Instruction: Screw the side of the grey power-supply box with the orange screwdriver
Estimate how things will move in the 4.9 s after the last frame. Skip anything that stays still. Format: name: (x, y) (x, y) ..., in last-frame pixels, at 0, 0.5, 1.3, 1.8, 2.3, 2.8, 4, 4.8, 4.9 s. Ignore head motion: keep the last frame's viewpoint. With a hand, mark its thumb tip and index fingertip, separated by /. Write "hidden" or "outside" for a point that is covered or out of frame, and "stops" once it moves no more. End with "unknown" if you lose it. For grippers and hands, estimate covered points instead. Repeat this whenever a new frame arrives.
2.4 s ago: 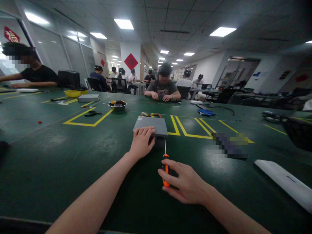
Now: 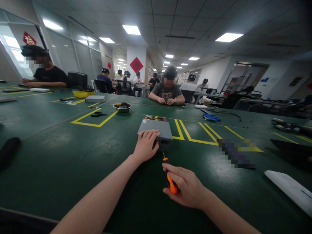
orange and black screwdriver: (168, 172) (168, 170) (171, 171) (164, 167) (161, 167) (162, 168) (162, 169) (165, 169) (168, 170)
left hand: (157, 142)/(161, 136) (157, 142)/(161, 136) (158, 142)/(161, 136) (159, 147)/(161, 143) (159, 146)/(163, 146) (157, 139)/(161, 133) stops
right hand: (167, 190)/(166, 177) (165, 185)/(166, 175) (169, 181)/(170, 183) (162, 186)/(160, 173) (163, 187)/(156, 178) (163, 187)/(158, 176) (160, 187)/(162, 176) (161, 183)/(161, 177) (164, 178)/(166, 176)

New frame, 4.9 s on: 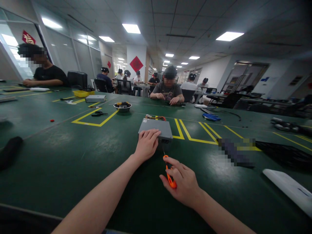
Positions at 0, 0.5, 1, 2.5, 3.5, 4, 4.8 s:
orange and black screwdriver: (169, 169) (163, 167) (163, 168) (165, 169) (178, 168) (169, 171) (175, 169)
right hand: (164, 176)/(166, 175) (167, 176)/(157, 170) (160, 185)/(156, 169) (159, 192)/(163, 172) (177, 180)/(173, 170) (165, 195)/(164, 175) (171, 189)/(173, 174)

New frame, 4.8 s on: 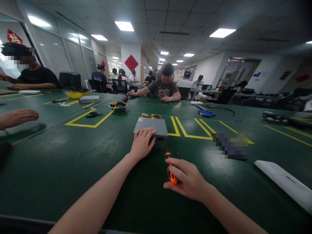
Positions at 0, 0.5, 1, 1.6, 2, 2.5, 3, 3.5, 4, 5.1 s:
orange and black screwdriver: (170, 166) (172, 168) (169, 167) (168, 168) (167, 168) (168, 167) (167, 167) (169, 168) (165, 168) (162, 167)
right hand: (166, 186)/(168, 171) (169, 188)/(171, 174) (169, 186)/(166, 172) (166, 185)/(167, 174) (165, 187)/(165, 173) (166, 184)/(165, 171) (167, 186)/(163, 171) (167, 184)/(164, 171) (164, 186)/(163, 172) (164, 183)/(158, 173)

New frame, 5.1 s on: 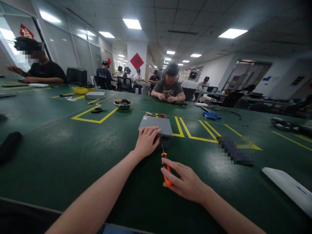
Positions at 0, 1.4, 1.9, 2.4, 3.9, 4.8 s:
right hand: (168, 183)/(162, 172) (164, 185)/(159, 168) (160, 186)/(155, 170) (160, 184)/(156, 169) (157, 184)/(156, 171) (156, 170)/(161, 168)

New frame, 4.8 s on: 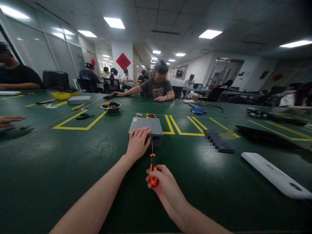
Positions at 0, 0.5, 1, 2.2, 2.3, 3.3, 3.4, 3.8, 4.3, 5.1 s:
orange and black screwdriver: (153, 166) (155, 167) (154, 167) (154, 166) (154, 166) (167, 169) (167, 169) (165, 168) stops
left hand: (149, 138)/(152, 132) (149, 138)/(152, 131) (149, 138)/(152, 131) (149, 138)/(151, 132) (149, 138)/(152, 132) (150, 138)/(152, 131) (149, 138)/(152, 132) (149, 138)/(152, 131) (149, 138)/(152, 132) (161, 149)/(165, 148)
right hand: (149, 171)/(154, 168) (154, 158)/(154, 164) (153, 158)/(153, 162) (153, 157)/(152, 160) (154, 157)/(151, 160) (165, 159)/(162, 163) (165, 159)/(163, 162) (162, 157)/(161, 162) (165, 158)/(160, 160) (165, 158)/(160, 158)

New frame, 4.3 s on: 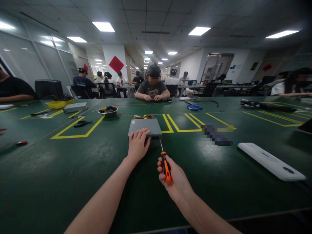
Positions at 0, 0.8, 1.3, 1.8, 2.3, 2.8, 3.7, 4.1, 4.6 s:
orange and black screwdriver: (165, 164) (166, 164) (165, 160) (170, 159) (164, 163) (164, 163) (165, 164) (166, 163) (163, 165)
left hand: (149, 138)/(151, 132) (161, 148)/(165, 147) (161, 145)/(165, 144) (147, 138)/(151, 130) (149, 139)/(150, 131) stops
right hand: (165, 156)/(161, 158) (165, 156)/(161, 157) (172, 182)/(159, 178) (169, 173)/(168, 172) (164, 183)/(164, 172) (166, 182)/(162, 168) (165, 182)/(163, 168) (165, 183)/(161, 167) (163, 185)/(159, 170)

